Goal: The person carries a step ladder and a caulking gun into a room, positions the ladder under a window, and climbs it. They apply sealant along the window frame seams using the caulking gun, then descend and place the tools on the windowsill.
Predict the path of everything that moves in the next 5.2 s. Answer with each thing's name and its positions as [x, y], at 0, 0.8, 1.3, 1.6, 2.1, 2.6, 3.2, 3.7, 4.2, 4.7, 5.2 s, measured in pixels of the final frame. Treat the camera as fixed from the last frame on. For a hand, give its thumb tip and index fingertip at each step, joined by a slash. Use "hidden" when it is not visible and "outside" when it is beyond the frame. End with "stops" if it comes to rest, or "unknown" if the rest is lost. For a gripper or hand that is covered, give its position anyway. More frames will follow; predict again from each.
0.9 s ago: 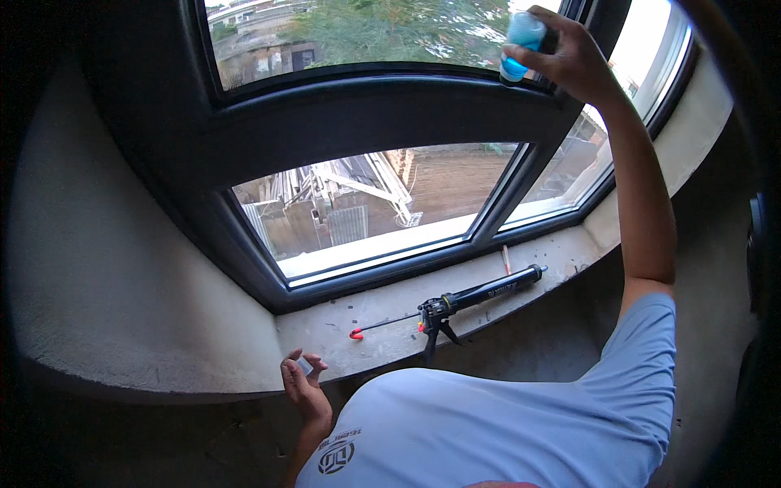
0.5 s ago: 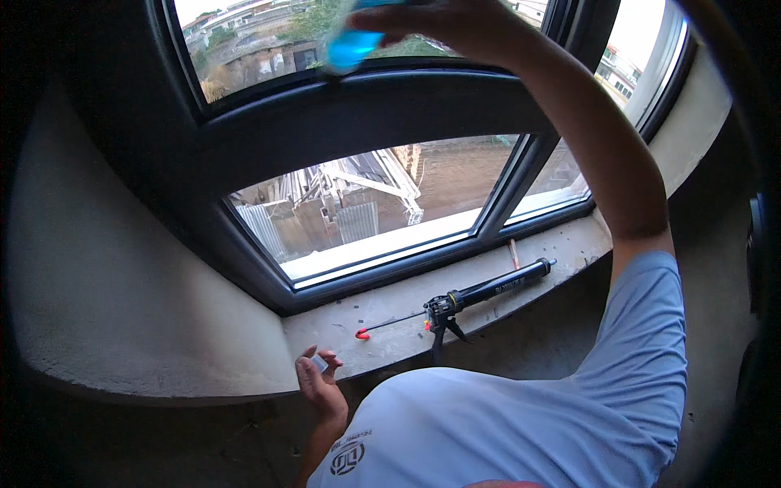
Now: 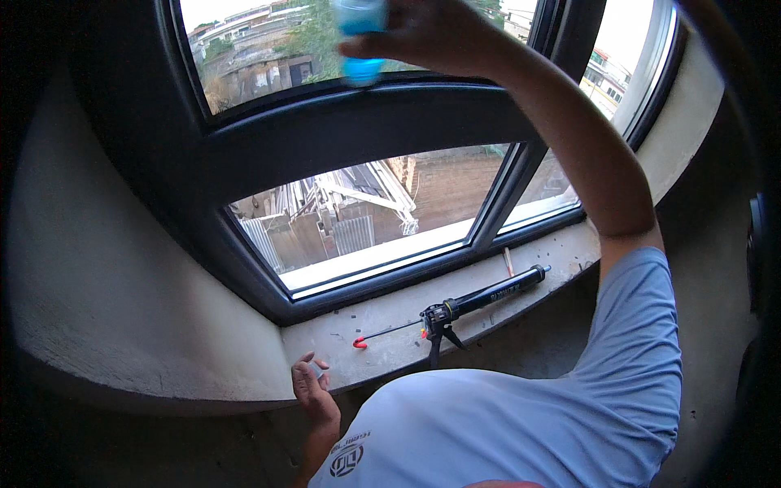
small bottle of blue liquid: [361, 37] [289, 59] [435, 325] [463, 338] [475, 360] [466, 375] [484, 388] [482, 393] [376, 384] [312, 358] [310, 367]
clear plastic bottle cap: [316, 371] [335, 369] [381, 377] [445, 359] [459, 370] [445, 387] [472, 404] [467, 409] [361, 390] [306, 355] [304, 364]
left hand: [300, 365]/[312, 356] [332, 365]/[325, 357] [373, 379]/[357, 362] [425, 378]/[400, 355] [457, 389]/[422, 351] [452, 398]/[427, 372] [413, 376]/[465, 378] [441, 375]/[466, 382] [357, 381]/[335, 377] [305, 353]/[279, 338] [373, 453]/[368, 451]
right hand: [361, 49]/[371, 23] [308, 74]/[310, 43] [452, 307]/[435, 296] [470, 339]/[452, 322] [456, 381]/[455, 346] [454, 389]/[448, 363] [474, 390]/[464, 383] [478, 399]/[463, 383] [456, 364]/[447, 329] [468, 354]/[462, 333] [464, 359]/[459, 340]

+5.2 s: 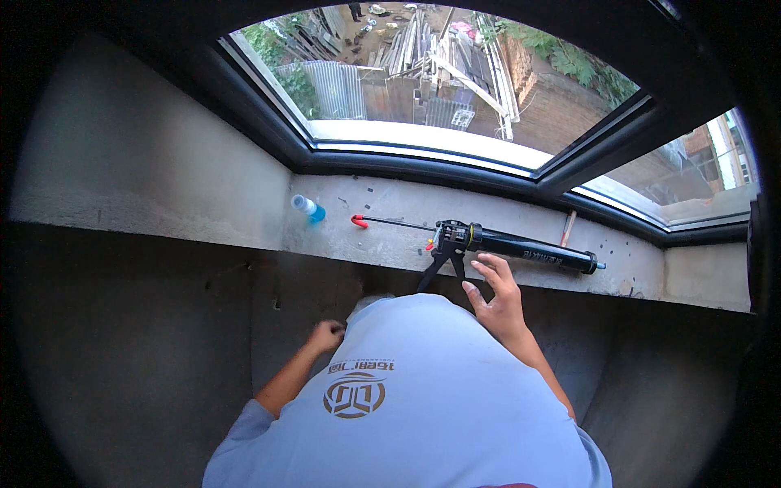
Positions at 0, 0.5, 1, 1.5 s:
left hand: [345, 327]/[343, 322] [355, 329]/[355, 324] [371, 312]/[371, 312] [361, 312]/[362, 314]
right hand: [469, 288]/[476, 266] [469, 298]/[472, 278] [474, 303]/[478, 285] [460, 295]/[460, 276]

